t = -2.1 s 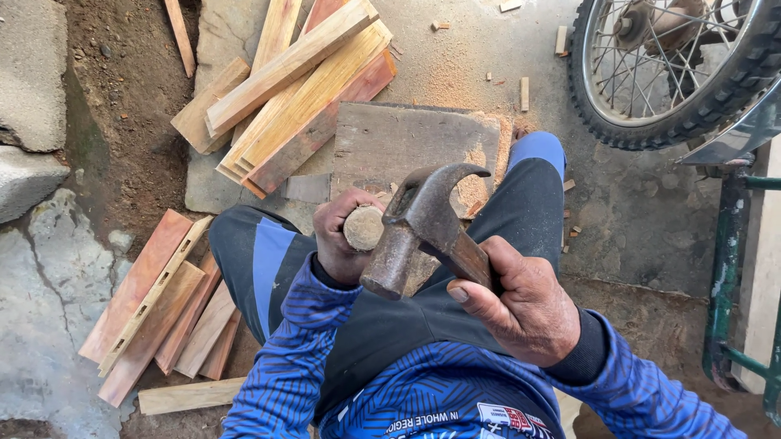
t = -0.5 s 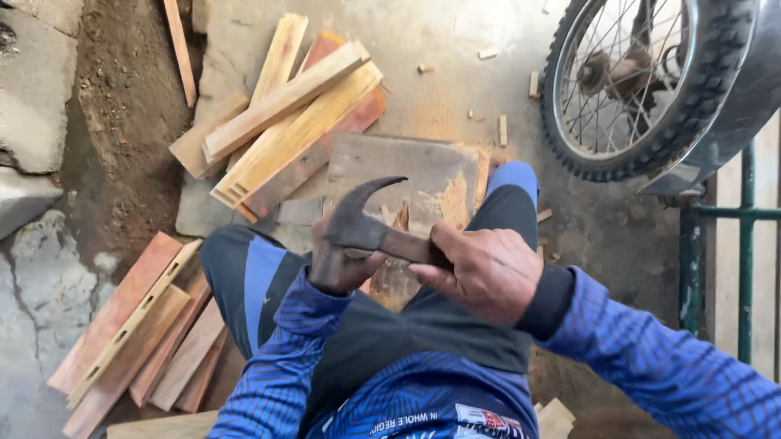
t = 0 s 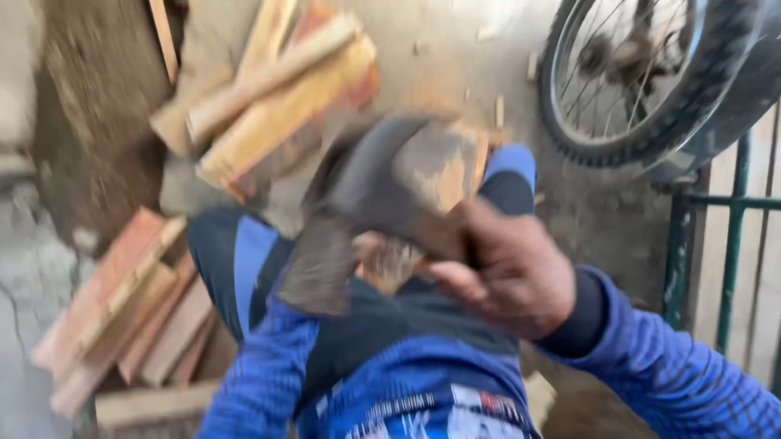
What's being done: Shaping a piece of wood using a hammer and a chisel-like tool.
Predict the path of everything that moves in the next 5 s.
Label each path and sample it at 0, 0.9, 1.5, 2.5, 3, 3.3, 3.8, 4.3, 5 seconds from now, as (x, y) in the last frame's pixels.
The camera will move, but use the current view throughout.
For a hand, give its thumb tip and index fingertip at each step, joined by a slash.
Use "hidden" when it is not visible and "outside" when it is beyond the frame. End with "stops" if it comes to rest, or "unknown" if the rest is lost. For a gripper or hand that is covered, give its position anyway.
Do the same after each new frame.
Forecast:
claw hammer with wooden handle: (390, 210) (456, 230) (416, 226) (478, 260) (479, 265) (478, 256) (469, 254) (403, 201) (369, 257)
chisel with round wooden handle: hidden (346, 206) (354, 216) (290, 169) (346, 194) (345, 196) (347, 200) hidden hidden
left hand: (385, 260)/(370, 215) (388, 206)/(370, 203) (404, 225)/(382, 205) (337, 143)/(313, 143) (386, 196)/(369, 186) (387, 202)/(368, 189) (387, 205)/(368, 194) (373, 213)/(366, 204) (378, 228)/(364, 214)
right hand: (415, 260)/(422, 216) (471, 283)/(486, 284) (445, 271)/(467, 259) (450, 304)/(461, 298) (457, 309)/(469, 311) (457, 299)/(468, 304) (453, 297)/(464, 303) (458, 244)/(471, 241) (429, 271)/(454, 251)

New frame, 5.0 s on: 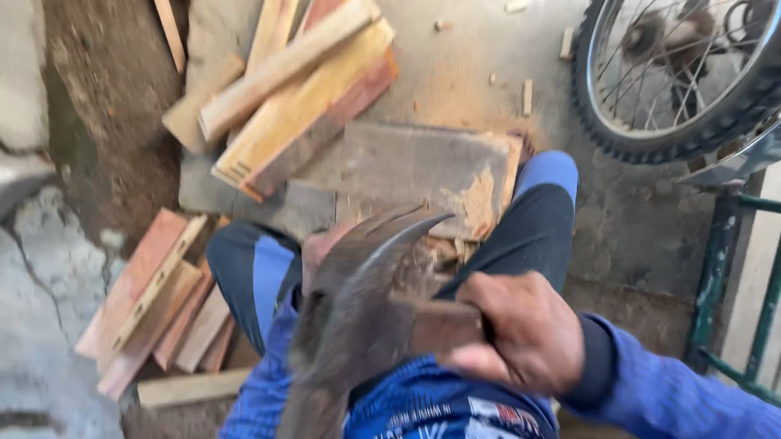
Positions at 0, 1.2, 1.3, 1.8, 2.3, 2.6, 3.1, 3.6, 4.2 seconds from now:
claw hammer with wooden handle: (378, 329) (449, 269) (447, 266) (467, 280) (400, 297) (396, 296) (435, 280) (446, 276) (416, 300)
chisel with round wooden handle: hidden (364, 277) (365, 274) (374, 278) (336, 268) (312, 262) (272, 251) (361, 279) (364, 290)
left hand: (388, 282)/(374, 264) (400, 273)/(386, 262) (398, 271)/(386, 261) (405, 277)/(390, 265) (392, 292)/(390, 270) (392, 296)/(387, 280) (309, 229)/(295, 233) (398, 275)/(384, 266) (409, 299)/(398, 272)
right hand: (438, 347)/(465, 316) (479, 322)/(494, 335) (478, 321)/(493, 334) (500, 331)/(507, 319) (457, 343)/(481, 325) (447, 344)/(477, 322) (468, 325)/(489, 324) (477, 329)/(494, 338) (468, 348)/(491, 335)

